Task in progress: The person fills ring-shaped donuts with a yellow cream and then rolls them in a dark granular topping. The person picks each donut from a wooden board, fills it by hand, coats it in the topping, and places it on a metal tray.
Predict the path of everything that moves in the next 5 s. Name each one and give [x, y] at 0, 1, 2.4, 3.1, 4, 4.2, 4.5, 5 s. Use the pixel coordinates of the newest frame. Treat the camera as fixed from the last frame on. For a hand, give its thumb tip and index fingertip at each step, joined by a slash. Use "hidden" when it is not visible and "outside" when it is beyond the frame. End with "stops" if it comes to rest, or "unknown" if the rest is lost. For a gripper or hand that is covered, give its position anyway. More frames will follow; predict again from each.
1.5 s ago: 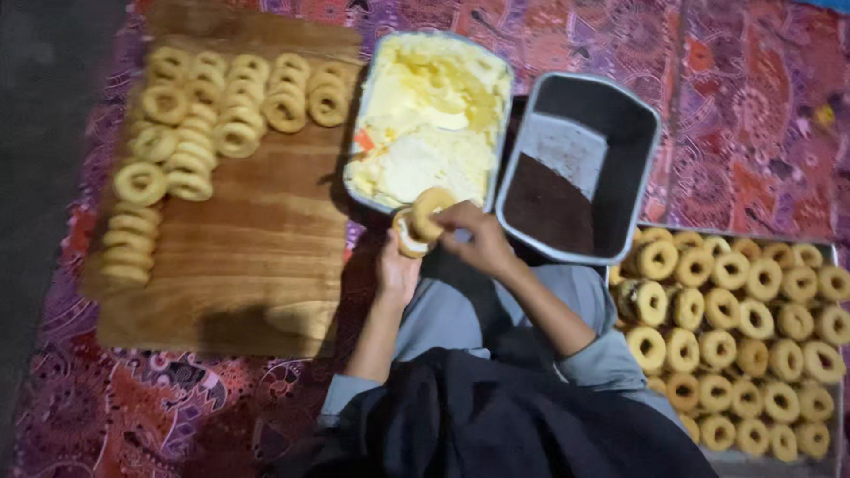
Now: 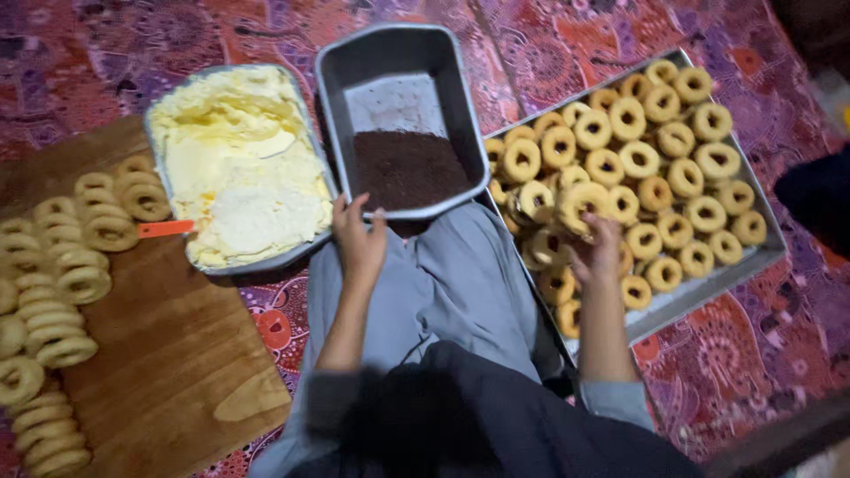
golden ring donut: [586, 206] [559, 225] stops
golden ring donut: hidden hidden hidden hidden [284, 343] [279, 319] [275, 322] [283, 312]
browned ring donut: hidden hidden hidden hidden [270, 343] [213, 278] [203, 338] [209, 263]
golden ring donut: hidden hidden hidden [182, 288] [160, 329] stops
golden ring donut: hidden hidden hidden [177, 343] [179, 371] stops
left hand: [382, 214]/[367, 198] [372, 267]/[358, 248] [151, 191]/[131, 190] [218, 292]/[202, 280] [294, 349]/[273, 344] [255, 335]/[272, 312] [249, 329]/[271, 301] [254, 326]/[273, 300]
right hand: [585, 222]/[588, 218] [661, 302]/[666, 297] unknown

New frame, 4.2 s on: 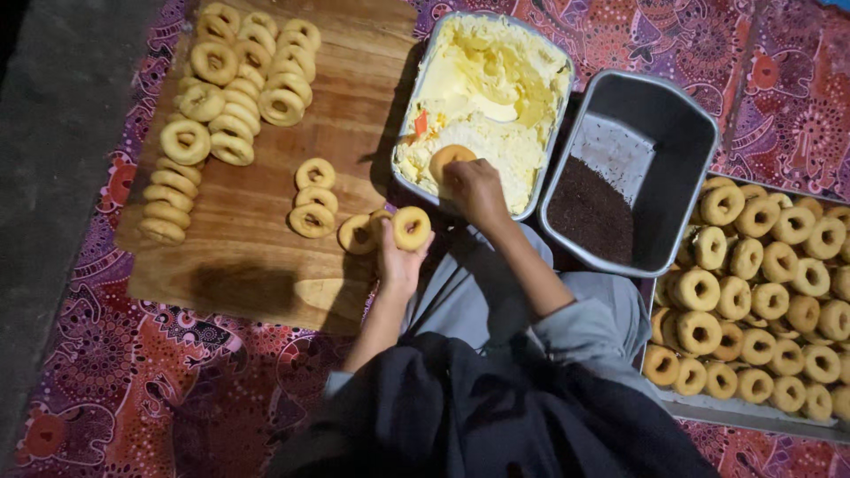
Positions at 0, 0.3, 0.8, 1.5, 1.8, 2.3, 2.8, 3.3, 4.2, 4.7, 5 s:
golden ring donut: [410, 228] [404, 228] [418, 225] [465, 224] [558, 217] [588, 195] [660, 235] hidden hidden hidden hidden
browned ring donut: [453, 165] [418, 210] [474, 152] [519, 192] [619, 203] [656, 204] [681, 232] [681, 357] [699, 372] stops
golden ring donut: [312, 220] [312, 220] [312, 220] [312, 220] [312, 220] [312, 220] [312, 220] [312, 220] [502, 281] [430, 241] [414, 223]
golden ring donut: [357, 235] [357, 235] [357, 235] [357, 235] [357, 235] [357, 235] [357, 235] [357, 235] [511, 267] [469, 170] [438, 193]
left hand: [386, 227]/[406, 218] [382, 219]/[412, 209] [388, 219]/[416, 210] [441, 215]/[461, 208] [550, 208]/[553, 209] [586, 189]/[590, 194] [612, 202]/[610, 194] [435, 240]/[432, 230] [506, 277]/[497, 253] [401, 223]/[431, 226] [385, 211]/[409, 206]
right hand: [451, 191]/[450, 177] [437, 220]/[429, 205] [452, 200]/[453, 181] [506, 224]/[507, 208] [600, 215]/[604, 206] [658, 218]/[662, 206] [680, 247]/[679, 233] [685, 360]/[684, 357] [529, 289]/[535, 267] [465, 205]/[467, 188] [442, 217]/[439, 201]

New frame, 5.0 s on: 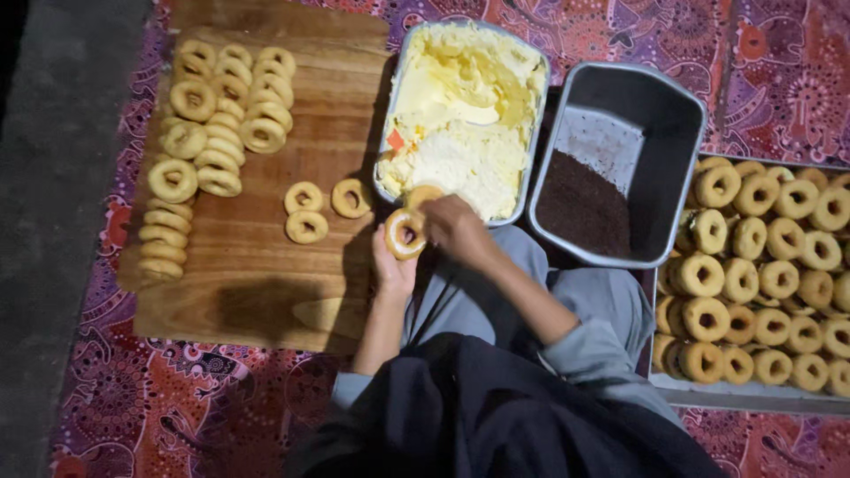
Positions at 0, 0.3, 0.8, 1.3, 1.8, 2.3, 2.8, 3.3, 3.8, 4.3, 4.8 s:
golden ring donut: [304, 199] [304, 199] [304, 199] [304, 199] [304, 199] [304, 199] [304, 199] [311, 193] [451, 259] [411, 211] [406, 204]
golden ring donut: [307, 227] [307, 227] [307, 227] [307, 227] [307, 227] [307, 227] [307, 227] [367, 253] [434, 283] [388, 252] [401, 243]
golden ring donut: [405, 232] [402, 242] [436, 227] [605, 198] [612, 196] [754, 285] hidden hidden hidden hidden hidden
golden ring donut: [424, 202] [409, 224] [475, 192] [601, 212] [607, 187] [752, 277] [743, 312] [752, 323] stops
left hand: [376, 223]/[399, 216] [379, 228]/[406, 214] [408, 224]/[430, 209] [584, 213]/[574, 202] [569, 185]/[585, 185] [587, 197]/[585, 170] [348, 222]/[318, 212] [332, 208]/[313, 198] [411, 262]/[422, 251] [367, 246]/[377, 236] [370, 238]/[399, 223]
right hand: [429, 225]/[425, 210] [432, 229]/[420, 211] [465, 228]/[460, 210] [605, 212]/[604, 204] [630, 204]/[649, 184] [739, 288]/[746, 279] [746, 307]/[748, 313] [654, 250]/[668, 241] [448, 269]/[451, 248] [427, 226]/[428, 212] [419, 219]/[420, 210]

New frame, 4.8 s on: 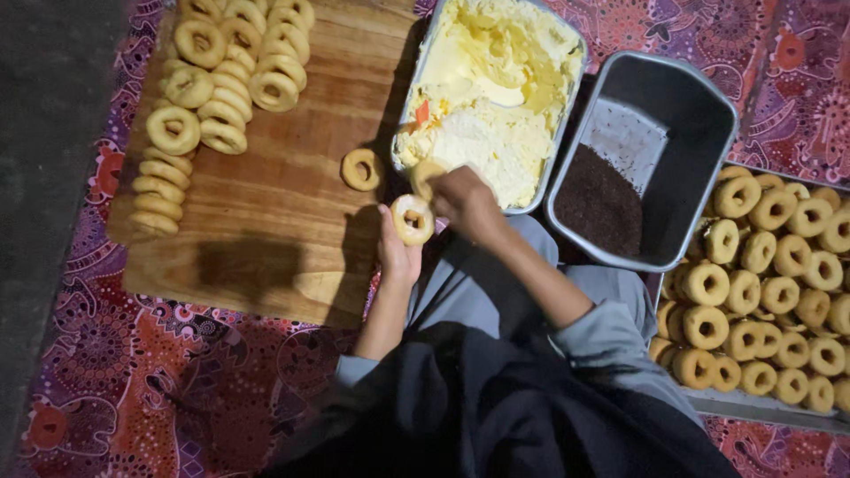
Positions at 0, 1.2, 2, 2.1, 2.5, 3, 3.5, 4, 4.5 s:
golden ring donut: [428, 178] [614, 199] [629, 187] [658, 197] [771, 349] [736, 364] hidden hidden hidden
golden ring donut: [412, 219] [567, 202] [622, 198] [648, 208] [752, 354] hidden hidden hidden hidden
golden ring donut: [363, 169] [363, 169] [363, 169] [363, 169] [363, 169] [363, 169] [363, 169] [363, 169] [331, 145]
pale ring donut: [173, 130] [173, 130] [173, 130] [173, 130] [173, 130] [173, 130] [173, 130] [173, 130] [338, 145]
left hand: [379, 211]/[410, 199] [553, 202]/[551, 196] [587, 188]/[598, 177] [611, 189]/[617, 186] [512, 215]/[513, 193] [374, 261]/[362, 255] [338, 181]/[324, 183] [216, 106]/[188, 111] [346, 155]/[316, 136]
right hand: [436, 195]/[438, 186] [598, 206]/[604, 196] [654, 200]/[679, 181] [664, 203]/[662, 192] [760, 352]/[758, 347] [737, 350]/[732, 356] [748, 332]/[786, 335] [704, 296]/[729, 288] [648, 246]/[665, 242]

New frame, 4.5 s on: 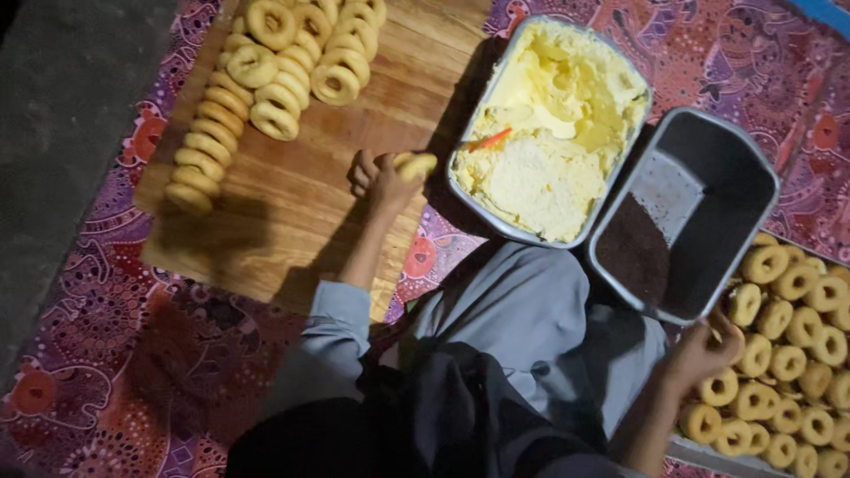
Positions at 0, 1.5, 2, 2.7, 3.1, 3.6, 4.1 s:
golden ring donut: [402, 163] [444, 233] [446, 230] [516, 253] [638, 236] [630, 241] [719, 310]
pale ring donut: [417, 167] [486, 201] [521, 181] [606, 237] [671, 241] [718, 255] [755, 316]
left hand: [413, 175]/[388, 151] [413, 225]/[438, 211] [413, 228]/[442, 214] [503, 241]/[524, 237] [637, 251]/[633, 240] [628, 225]/[641, 230] [667, 247]/[665, 228]
right hand: [706, 320]/[722, 319] [490, 221]/[493, 213] [495, 213]/[498, 199] [602, 249]/[611, 235] [675, 252]/[678, 241] [699, 277]/[710, 265] [757, 329]/[758, 320]

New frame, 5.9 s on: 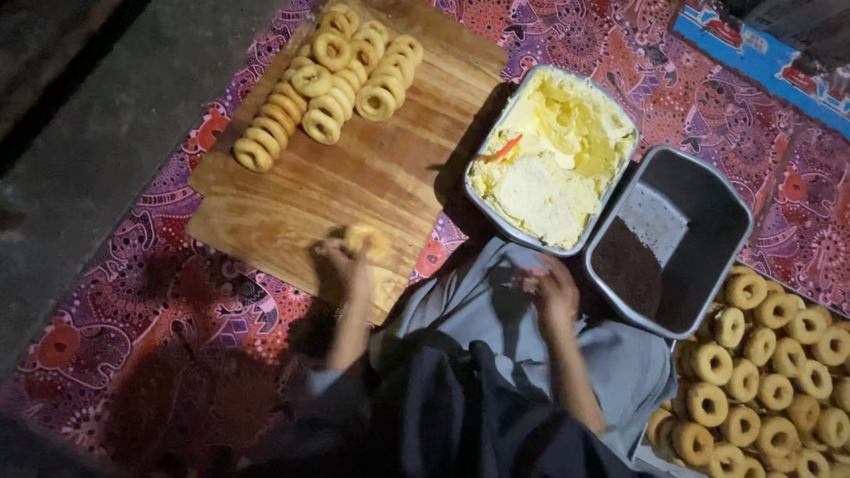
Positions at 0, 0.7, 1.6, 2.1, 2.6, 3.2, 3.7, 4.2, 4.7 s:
golden ring donut: [364, 244] [459, 261] [469, 232] [503, 244] [652, 253] [670, 263] [773, 410] hidden hidden
golden ring donut: [372, 238] [489, 228] [523, 191] [541, 235] [661, 270] [682, 257] [785, 409] [778, 463] hidden
left hand: [369, 236]/[346, 240] [443, 244]/[447, 241] [443, 226]/[455, 216] [485, 239]/[501, 232] [635, 265]/[631, 254] [627, 252]/[641, 254] [639, 272]/[644, 250] [442, 235]/[440, 225] [346, 119]/[318, 109]
right hand: [541, 274]/[543, 257] [491, 240]/[500, 222] [502, 223]/[508, 205] [541, 255]/[543, 235] [659, 279]/[661, 273] [694, 280]/[704, 269] [778, 423]/[776, 421] [781, 452]/[783, 461] [804, 423]/[826, 446]

